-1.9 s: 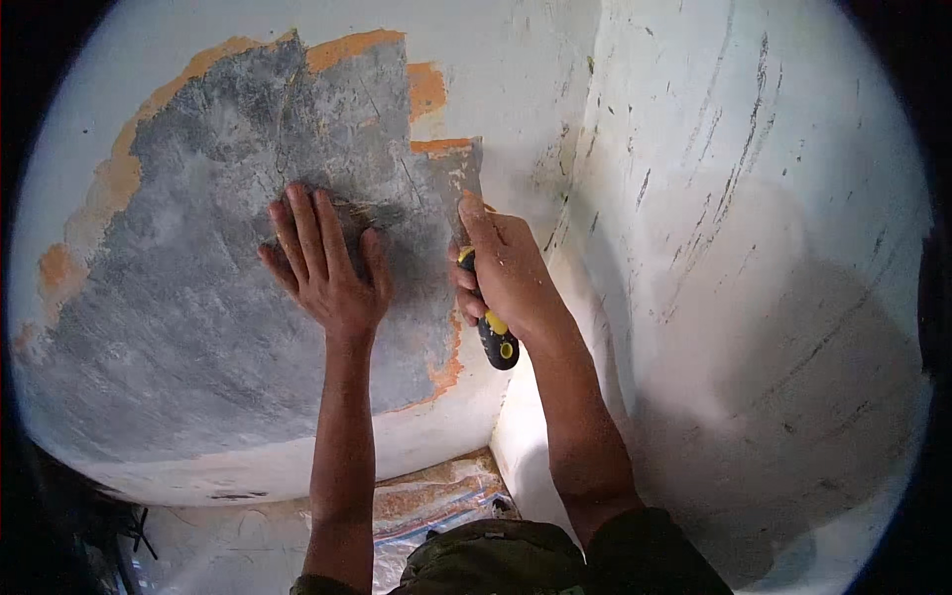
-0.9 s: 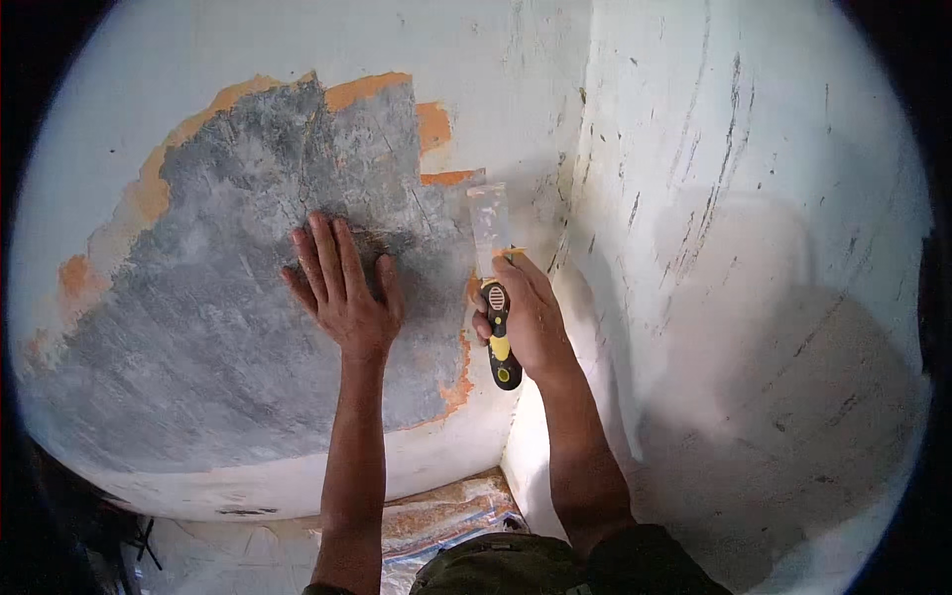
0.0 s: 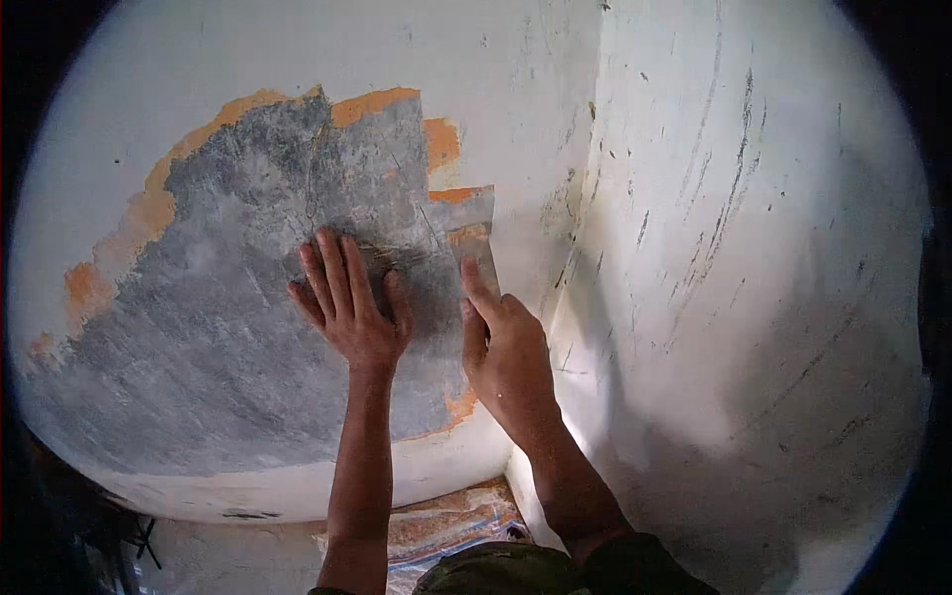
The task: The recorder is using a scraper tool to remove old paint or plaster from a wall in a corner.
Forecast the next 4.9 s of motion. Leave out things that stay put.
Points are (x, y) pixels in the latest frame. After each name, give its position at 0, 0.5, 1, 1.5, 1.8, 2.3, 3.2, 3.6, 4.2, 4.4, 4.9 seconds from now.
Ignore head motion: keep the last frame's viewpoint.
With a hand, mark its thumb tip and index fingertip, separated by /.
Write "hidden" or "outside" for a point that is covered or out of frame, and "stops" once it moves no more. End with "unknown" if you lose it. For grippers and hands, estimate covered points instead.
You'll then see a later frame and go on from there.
metal scraper with black and yellow handle: (483, 302) (483, 300) (480, 284) (480, 298) (480, 283) (475, 312) (467, 297) (467, 276) (463, 303) (464, 274) (461, 291)
right hand: (467, 312)/(471, 258) (467, 295)/(470, 243) (463, 284)/(468, 233) (463, 296)/(469, 246) (461, 284)/(470, 229) (459, 312)/(462, 264) (448, 294)/(451, 241) (450, 282)/(456, 230) (443, 310)/(450, 256) (448, 276)/(455, 221) (444, 294)/(449, 239)

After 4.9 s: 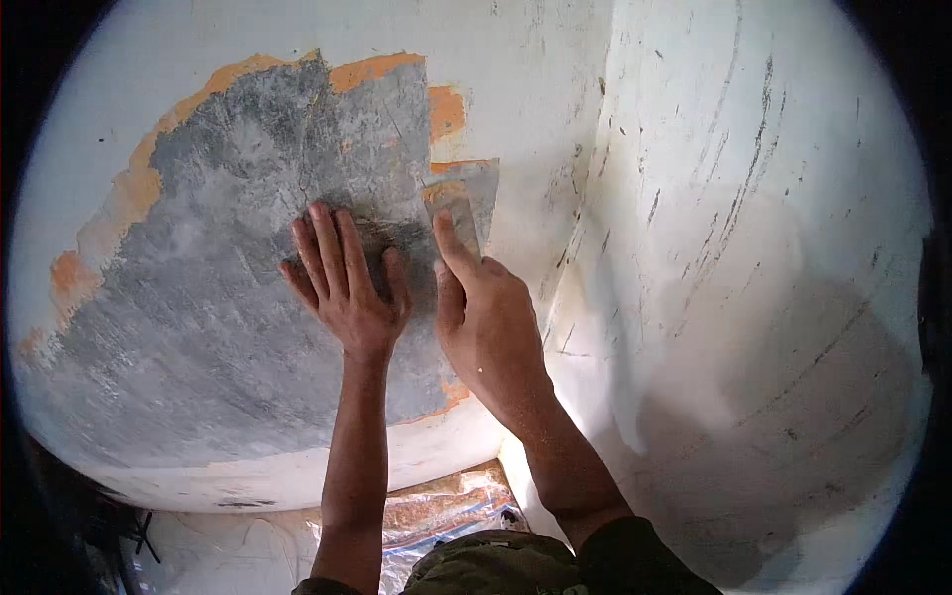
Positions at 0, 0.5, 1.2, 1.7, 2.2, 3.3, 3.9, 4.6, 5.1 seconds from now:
metal scraper with black and yellow handle: (463, 271) (459, 283) (454, 282) (483, 279) (498, 260) (490, 286) (495, 268) (498, 256) (465, 273)
right hand: (444, 274)/(450, 216) (438, 280)/(445, 228) (438, 285)/(444, 232) (462, 277)/(471, 222) (476, 236)/(483, 182) (483, 250)/(473, 291) (487, 228)/(477, 265) (489, 210)/(479, 249) (452, 224)/(445, 266)

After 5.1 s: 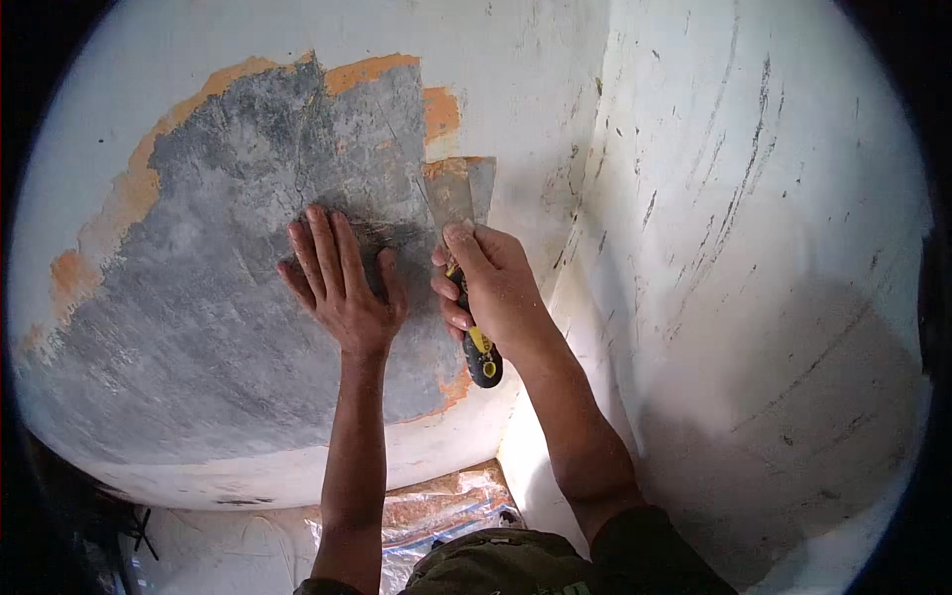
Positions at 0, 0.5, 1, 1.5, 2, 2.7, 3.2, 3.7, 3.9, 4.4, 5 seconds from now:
metal scraper with black and yellow handle: (461, 272) (451, 287) (431, 245) (406, 236) (389, 256) (412, 281) (411, 275) (420, 278) (418, 273) (424, 263) (431, 265)
right hand: (449, 224)/(442, 266) (442, 241)/(432, 280) (425, 203)/(411, 240) (420, 220)/(405, 242) (531, 137)/(545, 93) (533, 138)/(548, 95) (533, 138)/(546, 95) (522, 145)/(529, 96) stops

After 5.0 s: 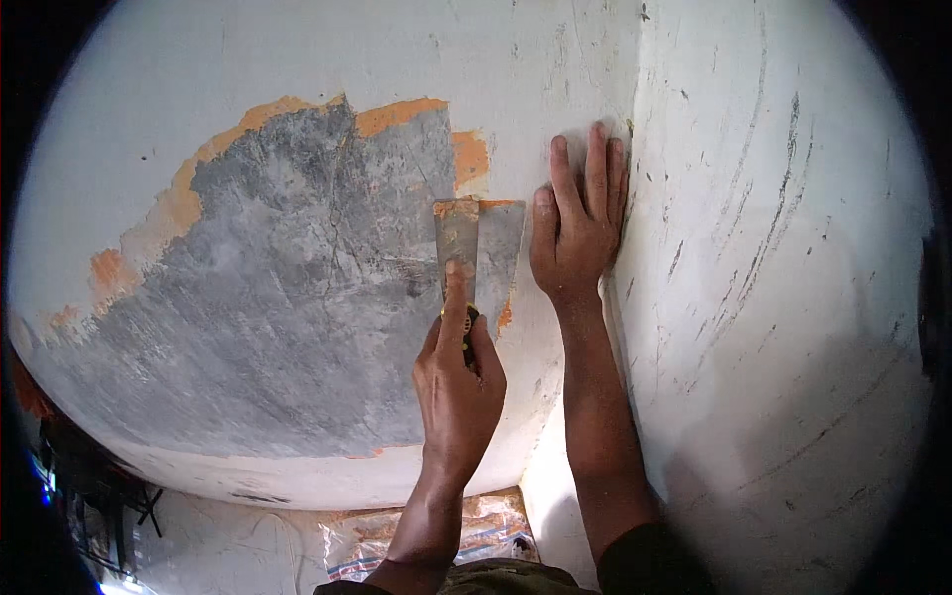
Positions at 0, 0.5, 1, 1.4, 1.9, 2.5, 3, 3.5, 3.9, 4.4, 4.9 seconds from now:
metal scraper with black and yellow handle: (458, 302) (465, 307) (466, 320) (469, 305) (475, 313) (481, 318) (486, 323) (497, 319) (492, 319) (490, 311) (476, 319)
left hand: (474, 331)/(453, 271) (481, 337)/(460, 278) (483, 339)/(458, 279) (484, 331)/(462, 273) (490, 336)/(465, 277) (495, 337)/(472, 280) (501, 339)/(480, 283) (512, 333)/(492, 279) (509, 337)/(488, 284) (504, 332)/(483, 276) (493, 338)/(471, 283)

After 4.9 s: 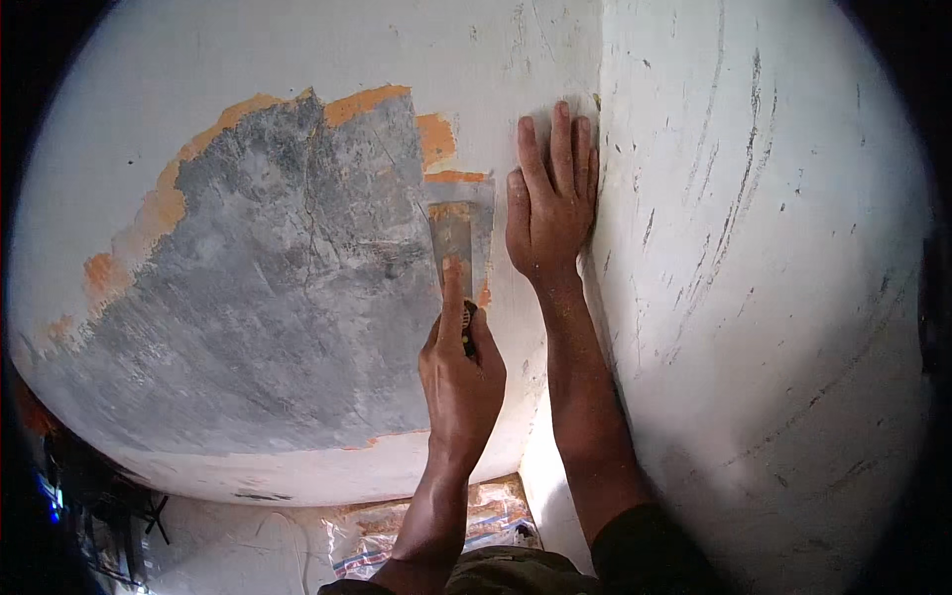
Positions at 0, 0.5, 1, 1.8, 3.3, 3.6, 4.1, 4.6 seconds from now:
metal scraper with black and yellow handle: (457, 299) (458, 297) (443, 293) (445, 271) (451, 279) (449, 263) stops
left hand: (474, 316)/(450, 263) (474, 311)/(447, 255) (462, 313)/(435, 259) (461, 293)/(439, 238) (469, 299)/(441, 243) (465, 287)/(439, 231) (473, 283)/(448, 226) (472, 286)/(448, 231)

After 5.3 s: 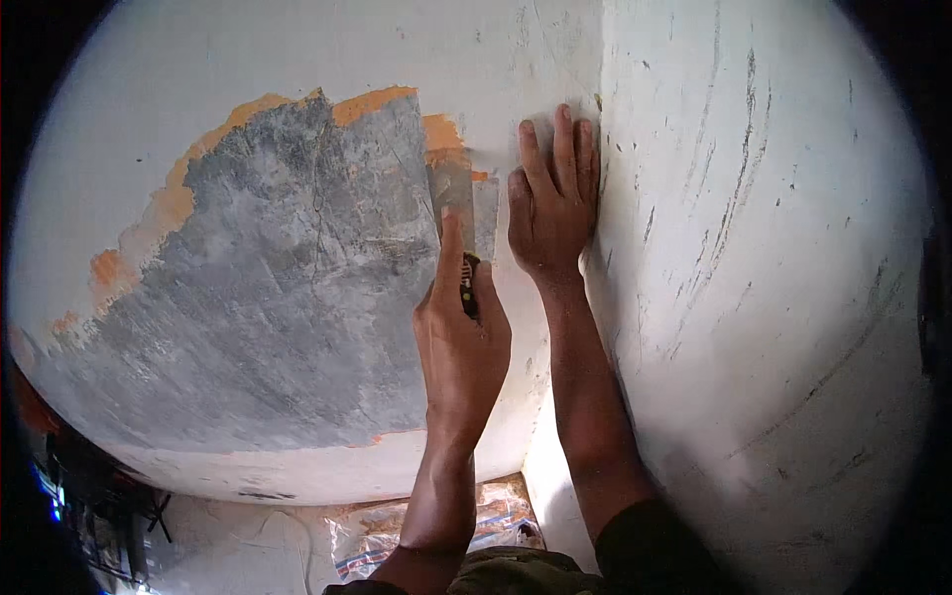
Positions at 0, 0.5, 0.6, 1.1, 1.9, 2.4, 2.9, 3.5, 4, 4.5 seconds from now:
metal scraper with black and yellow handle: (458, 253) (456, 235) (464, 271) (472, 254) (466, 268) (473, 281) (472, 268) (471, 278) (460, 282) (459, 272)
left hand: (478, 276)/(448, 221) (477, 265)/(446, 209) (480, 281)/(453, 224) (481, 273)/(454, 218) (482, 289)/(459, 235) (489, 299)/(462, 245) (491, 277)/(464, 226) (489, 292)/(460, 238) (479, 300)/(453, 249) (477, 291)/(450, 238)

